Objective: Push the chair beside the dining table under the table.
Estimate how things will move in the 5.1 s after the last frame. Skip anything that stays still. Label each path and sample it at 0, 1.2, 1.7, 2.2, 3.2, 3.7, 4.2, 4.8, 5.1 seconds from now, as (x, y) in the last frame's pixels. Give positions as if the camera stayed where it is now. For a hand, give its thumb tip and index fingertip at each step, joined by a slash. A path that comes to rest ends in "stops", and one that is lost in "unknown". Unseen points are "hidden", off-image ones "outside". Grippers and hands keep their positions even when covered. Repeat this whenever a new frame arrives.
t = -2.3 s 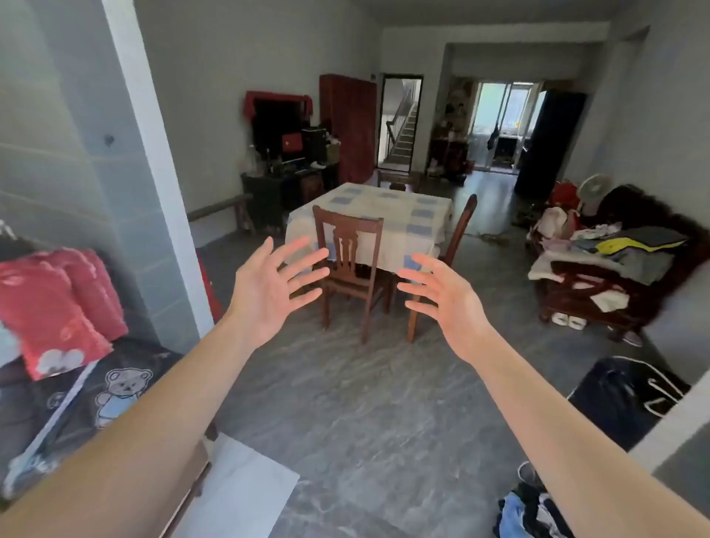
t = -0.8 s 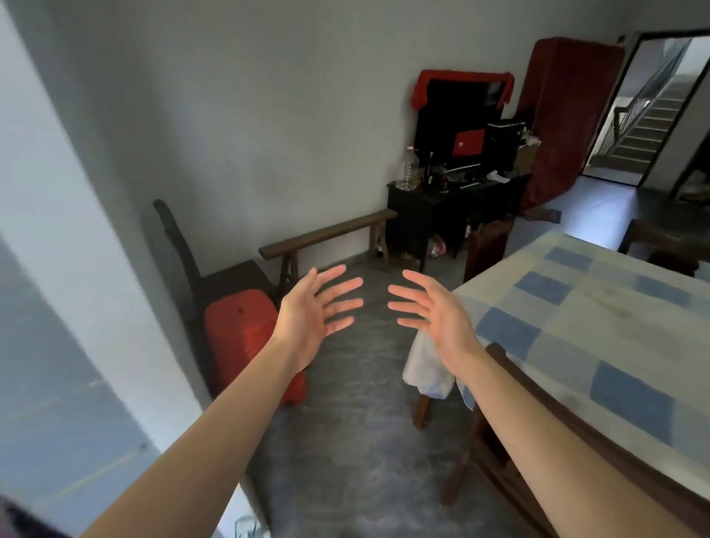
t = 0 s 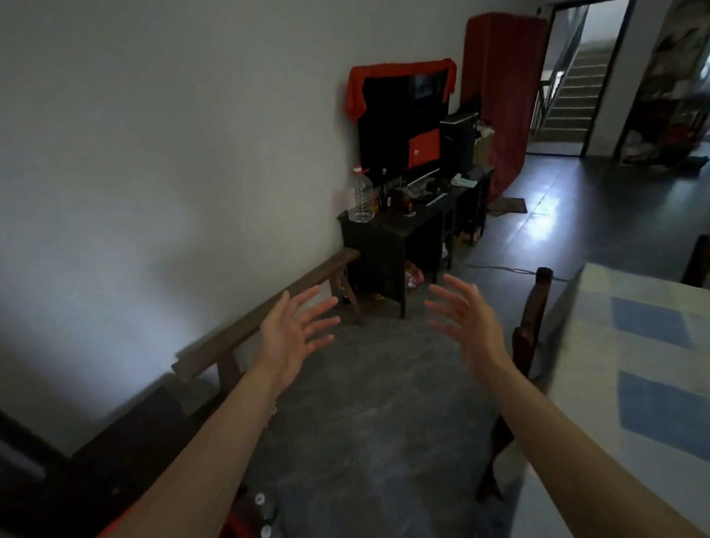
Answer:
dark wooden chair with straight slats: (524, 361) (524, 361) (524, 361) (522, 355) (428, 338) (424, 333) (420, 362) stops
left hand: (288, 292)/(317, 290) (503, 236)/(512, 245) (548, 266)/(554, 268) (558, 288)/(549, 277) (442, 261)/(437, 256) (443, 248)/(437, 246) (447, 259)/(442, 273) (473, 462)/outside outside
right hand: (469, 284)/(443, 280) (546, 320)/(554, 315) (541, 334)/(542, 332) (539, 350)/(527, 332) (403, 307)/(399, 304) (402, 290)/(403, 286) (334, 315)/(353, 323) outside outside

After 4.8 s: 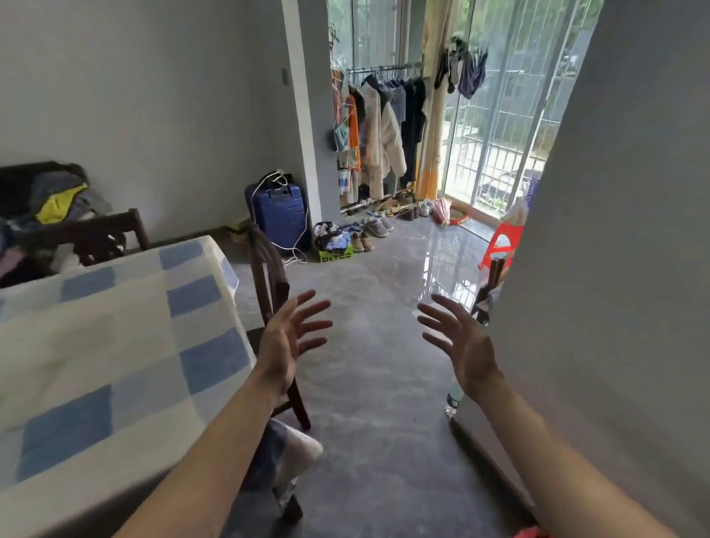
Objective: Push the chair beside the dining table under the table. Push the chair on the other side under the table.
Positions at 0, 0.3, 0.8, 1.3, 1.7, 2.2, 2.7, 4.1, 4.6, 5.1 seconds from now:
wooden chair with carved back: (266, 305) (266, 305) (266, 305) (266, 305) (266, 305) (273, 304) (280, 317) (314, 329) stops
left hand: (295, 296)/(316, 290) (306, 247)/(319, 247) (270, 199)/(279, 200) (228, 225)/(231, 223) (256, 263)/(253, 259) (270, 289)/(270, 281) (288, 289)/(295, 278) (339, 210)/(337, 204) (290, 153)/(284, 154) (245, 138)/(242, 139)
right hand: (458, 306)/(431, 298) (422, 249)/(404, 251) (340, 186)/(332, 194) (267, 191)/(258, 201) (245, 210)/(244, 213) (244, 228)/(241, 233) (259, 233)/(262, 230) (315, 181)/(315, 183) (304, 138)/(295, 142) (267, 127)/(259, 132)

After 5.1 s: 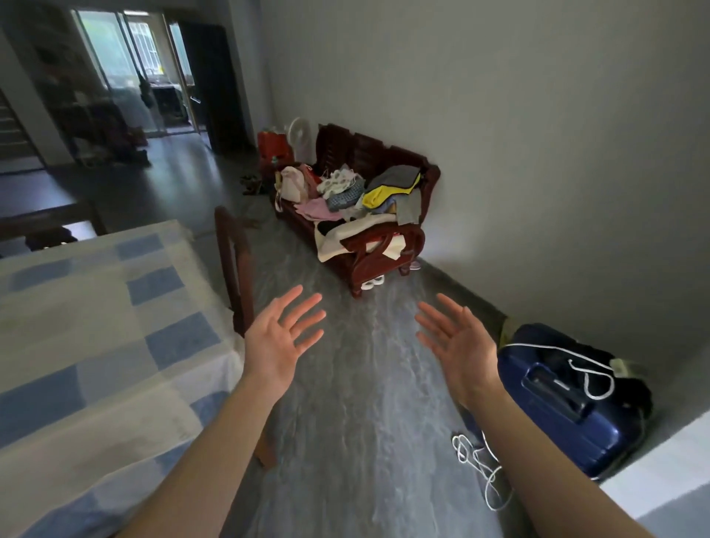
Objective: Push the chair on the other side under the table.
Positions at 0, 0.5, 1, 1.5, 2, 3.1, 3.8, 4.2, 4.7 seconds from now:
wooden chair with carved back: (236, 283) (236, 283) (236, 283) (236, 283) (236, 283) (250, 248) (300, 222) (303, 214) (297, 189)
left hand: (278, 300)/(302, 290) (292, 221)/(307, 216) (279, 191)/(288, 187) (250, 192)/(251, 189) (226, 209)/(221, 212) (255, 250)/(257, 247) (312, 233)/(313, 230) (312, 232)/(313, 230) (247, 165)/(239, 168)
right hand: (463, 306)/(439, 298) (403, 210)/(391, 212) (357, 179)/(346, 180) (301, 166)/(290, 170) (241, 179)/(234, 187) (224, 217)/(230, 213) (274, 204)/(280, 203) (274, 204)/(281, 204) (248, 150)/(242, 156)

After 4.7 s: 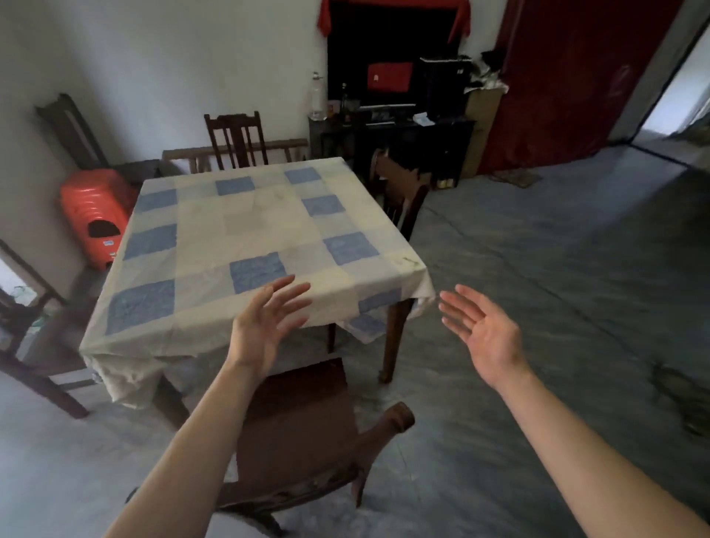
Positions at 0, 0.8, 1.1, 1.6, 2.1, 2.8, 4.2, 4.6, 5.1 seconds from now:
wooden chair with carved back: (396, 197) (396, 197) (396, 197) (396, 197) (396, 197) (396, 197) (392, 202) (421, 200) (440, 203)
left hand: (272, 291)/(295, 283) (568, 214)/(583, 217) (566, 197)/(580, 200) (538, 153)/(546, 155) (479, 135)/(478, 136) (409, 148)/(402, 147) (416, 183)/(415, 180) (448, 182)/(447, 177) (471, 186)/(472, 177)
right hand: (478, 296)/(452, 290) outside outside/(690, 228) (636, 159)/(618, 157) (528, 133)/(517, 134) (417, 114)/(411, 119) (373, 153)/(377, 155) (404, 151)/(408, 154) (424, 156)/(430, 153)

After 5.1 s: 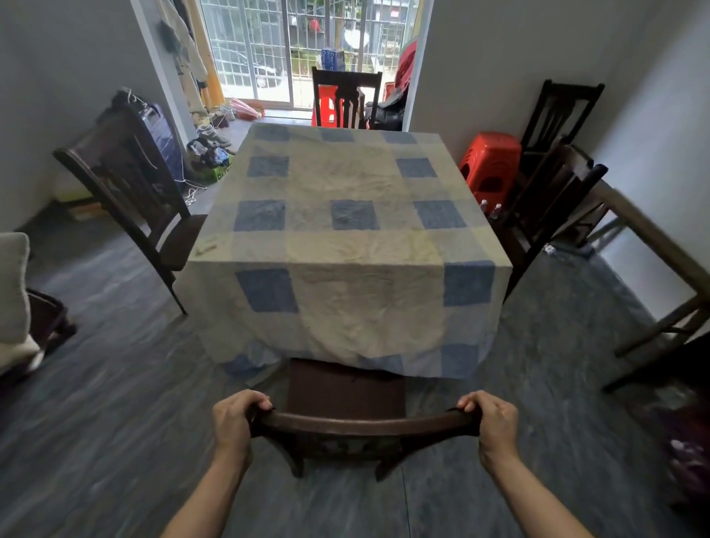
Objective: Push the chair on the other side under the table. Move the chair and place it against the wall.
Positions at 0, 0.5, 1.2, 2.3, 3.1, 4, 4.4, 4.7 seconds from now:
dark wooden chair with straight slats: (541, 219) (541, 219) (541, 219) (541, 219) (541, 219) (541, 219) (534, 206) (535, 203)
wooden chair with carved back: (349, 427) (351, 426) hidden hidden hidden hidden (432, 376) (432, 376)
left hand: (259, 403)/(269, 405) (264, 382)/(275, 386) (561, 285)/(577, 283) (702, 215)/outside (654, 128)/(642, 131) (581, 150)/(571, 150) (589, 166)/(586, 164) (589, 166)/(600, 162)
right hand: (470, 404)/(464, 411) (465, 388)/(460, 403) outside outside outside/(705, 137) (574, 118)/(567, 120) (552, 141)/(555, 147) (554, 139)/(563, 139)

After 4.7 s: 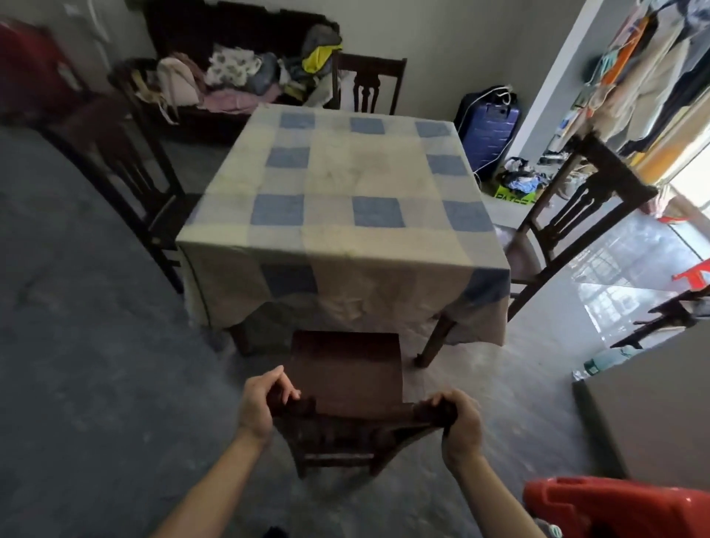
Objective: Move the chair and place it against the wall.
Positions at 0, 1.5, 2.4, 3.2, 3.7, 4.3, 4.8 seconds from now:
dark wooden chair with straight slats: (349, 408) outside outside outside outside outside outside
left hand: (279, 367)/(287, 401) outside outside outside unknown
right hand: (444, 394)/(433, 406) outside outside outside outside outside outside

